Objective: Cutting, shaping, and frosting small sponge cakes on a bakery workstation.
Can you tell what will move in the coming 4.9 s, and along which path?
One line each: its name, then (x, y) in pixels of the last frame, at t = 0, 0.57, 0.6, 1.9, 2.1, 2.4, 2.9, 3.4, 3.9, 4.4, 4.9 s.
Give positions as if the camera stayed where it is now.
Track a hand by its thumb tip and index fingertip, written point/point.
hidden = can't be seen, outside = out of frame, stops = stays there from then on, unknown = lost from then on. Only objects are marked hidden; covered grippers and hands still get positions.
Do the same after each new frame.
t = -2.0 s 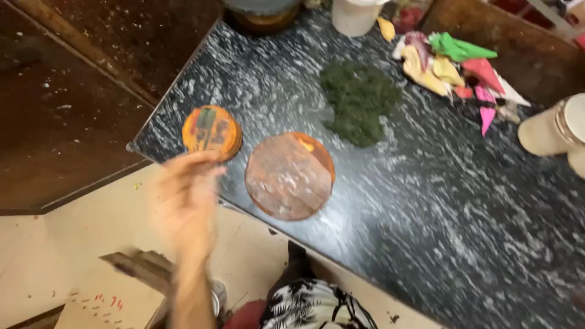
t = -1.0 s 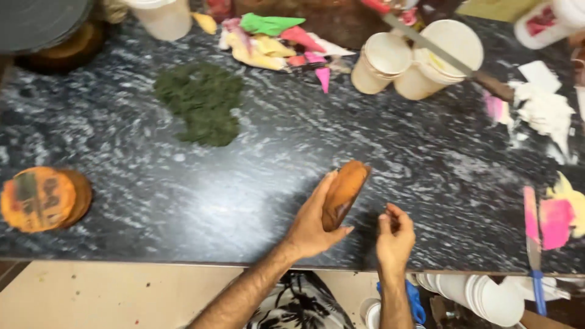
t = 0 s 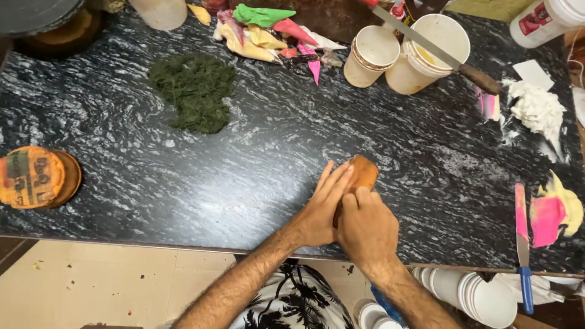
large round sponge cake: (357, 186) (343, 187) (342, 187) (325, 199) (313, 204) (321, 191) (338, 191) (335, 194) (322, 191) (290, 206) (311, 194)
brown parchment liner: hidden (351, 211) (348, 213) (338, 209) (331, 209) (328, 208) (328, 208) (328, 209) (328, 209) (319, 194) (337, 170)
left hand: (352, 227)/(349, 169) (341, 235)/(335, 161) (340, 238)/(334, 162) (326, 191)/(315, 163) (310, 167)/(334, 181) (319, 179)/(317, 156) (334, 182)/(334, 161) (330, 180)/(327, 161) (331, 191)/(308, 157) (273, 164)/(292, 168) (311, 204)/(306, 166)
right hand: (343, 212)/(349, 209) (358, 214)/(360, 213) (359, 217)/(361, 216) (344, 213)/(347, 204) (349, 199)/(345, 185) (341, 200)/(336, 193) (337, 201)/(344, 199) (355, 200)/(359, 199) (332, 201)/(332, 191) (320, 196)/(329, 182) (338, 196)/(338, 185)

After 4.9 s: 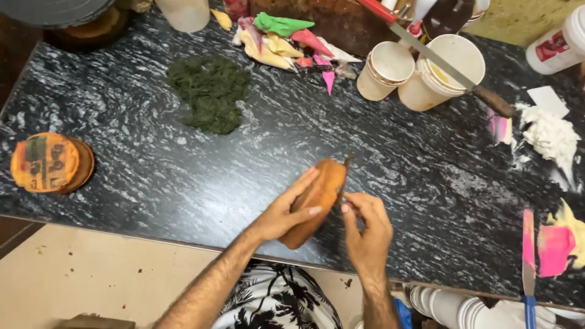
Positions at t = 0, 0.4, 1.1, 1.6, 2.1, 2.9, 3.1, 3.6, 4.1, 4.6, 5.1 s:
large round sponge cake: (316, 202) (317, 199) (312, 202) (306, 200) (305, 191) (297, 193) (294, 194) (288, 196) (298, 188) (247, 179) (243, 175)
brown parchment liner: (345, 181) (345, 171) (337, 201) (343, 215) (338, 199) (321, 197) (318, 200) (313, 204) (308, 208) (346, 221) (335, 202)
left hand: (316, 211)/(314, 173) (319, 220)/(320, 181) (306, 217)/(309, 179) (276, 202)/(276, 164) (303, 206)/(282, 154) (302, 215)/(310, 173) (304, 220)/(313, 179) (304, 221)/(309, 178) (294, 207)/(290, 166) (222, 171)/(217, 159) (266, 190)/(250, 161)
right hand: (343, 207)/(345, 196) (332, 204)/(334, 199) (343, 208)/(348, 208) (369, 200)/(372, 200) (322, 201)/(356, 181) (325, 212)/(328, 191) (326, 198)/(328, 193) (322, 198)/(328, 196) (337, 211)/(340, 209) (353, 216)/(365, 196) (328, 204)/(331, 188)

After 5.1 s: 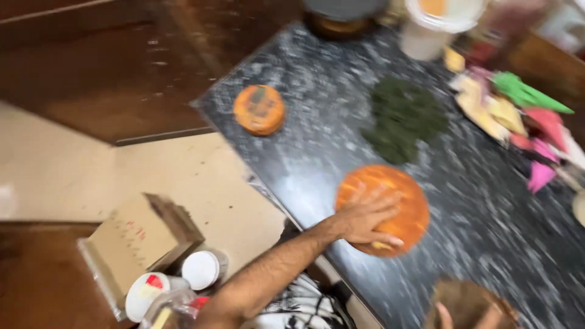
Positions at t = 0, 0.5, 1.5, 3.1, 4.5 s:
large round sponge cake: (382, 210) (365, 195) stops
brown parchment liner: (466, 306) (405, 252) (312, 169) (305, 43) (305, 43)
long wooden-handled cake knife: outside outside outside outside (450, 276)
dark green cloth: (404, 119) (404, 119) (404, 119) (404, 119) (377, 81)
left hand: (389, 235)/(389, 199) (232, 114)/(227, 121) (262, 140)/(260, 131) unknown

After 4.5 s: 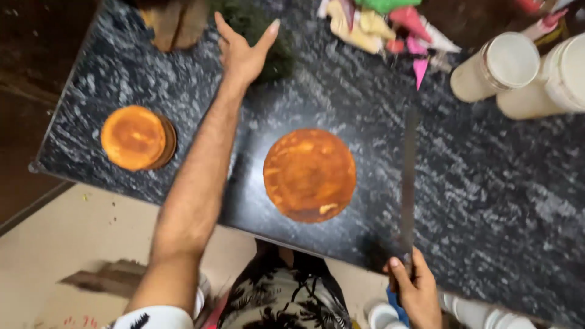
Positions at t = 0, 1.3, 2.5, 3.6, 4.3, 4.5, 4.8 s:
large round sponge cake: (310, 175) (370, 178) (367, 172) (363, 168) (391, 213) (387, 217) (387, 212)
long wooden-handled cake knife: (408, 196) (410, 216) (383, 216) (420, 250) (433, 256) (431, 254) (430, 242)
dark green cloth: (256, 41) (278, 74) stops
left hand: (275, 44)/(225, 30) (365, 169)/(353, 141) (352, 165)/(349, 146) (333, 134)/(324, 115) (383, 228)/(357, 196) (406, 228)/(411, 206) (409, 225)/(414, 205)
right hand: (389, 263)/(384, 249) (402, 253)/(388, 247) (371, 242)/(362, 249) (400, 292)/(397, 284) (398, 277)/(409, 266) (398, 282)/(408, 270) (399, 287)/(409, 273)

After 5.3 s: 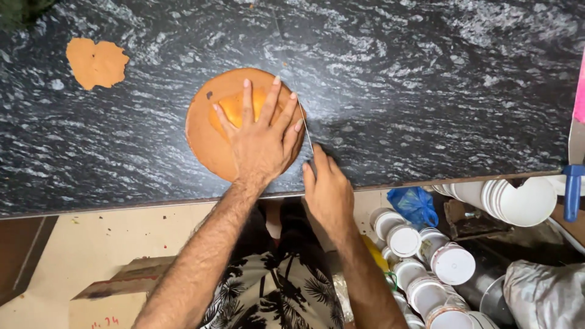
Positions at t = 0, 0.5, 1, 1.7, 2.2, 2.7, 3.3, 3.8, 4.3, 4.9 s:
large round sponge cake: (244, 125) (243, 122) (259, 130) (247, 104) (254, 108) (245, 111) (239, 117) (232, 117) (234, 114) (232, 121)
long wooden-handled cake knife: (302, 114) (308, 150) (339, 168) (339, 138) (349, 139) (333, 137) (284, 114) (269, 90) (344, 135) (300, 127)
small golden cake chunk: hidden (314, 109) (353, 107) (372, 86) stops
dark cake crust sliver: hidden hidden hidden hidden hidden hidden hidden (269, 81) (315, 84) (315, 84)
left hand: (299, 124)/(296, 97) (300, 121)/(293, 93) (235, 124)/(216, 101) (271, 174)/(257, 106) (284, 112)/(260, 60) (241, 75)/(194, 63) (243, 101)/(201, 67) (243, 107)/(203, 72) (279, 119)/(264, 76) (264, 124)/(229, 84)
right hand: (308, 172)/(318, 151) (308, 212)/(320, 194) (324, 226)/(336, 210) (324, 208)/(329, 192) (334, 210)/(345, 186) (327, 218)/(340, 194) (308, 168)/(298, 143) (308, 159)/(300, 132) (340, 208)/(348, 183) (310, 185)/(296, 196)

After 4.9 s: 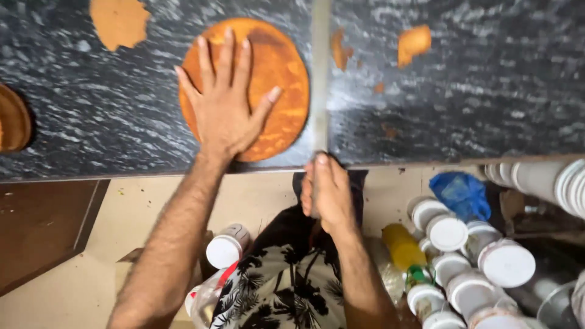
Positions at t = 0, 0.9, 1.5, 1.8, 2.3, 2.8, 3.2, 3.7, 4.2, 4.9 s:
long wooden-handled cake knife: (319, 101) (280, 157) (264, 160) (192, 19) (255, 189) (342, 236) (412, 76) (373, 88) (362, 82) (379, 41)
blue-handled palette knife: outside outside outside outside outside outside outside outside (536, 149) outside
left hand: (278, 89)/(240, 40) (274, 85)/(242, 35) (276, 86)/(243, 38) (281, 84)/(239, 32) (286, 79)/(244, 23) (295, 90)/(255, 27) (301, 107)/(267, 53) (298, 118)/(262, 78) (405, 150)/(374, 118) (407, 115)/(396, 88)
right hand: (326, 162)/(310, 174) (275, 180)/(268, 193) (252, 180)/(251, 195) (241, 179)/(239, 185) (242, 202)/(241, 210) (375, 282)/(372, 271) (483, 139)/(504, 124) outside outside outside

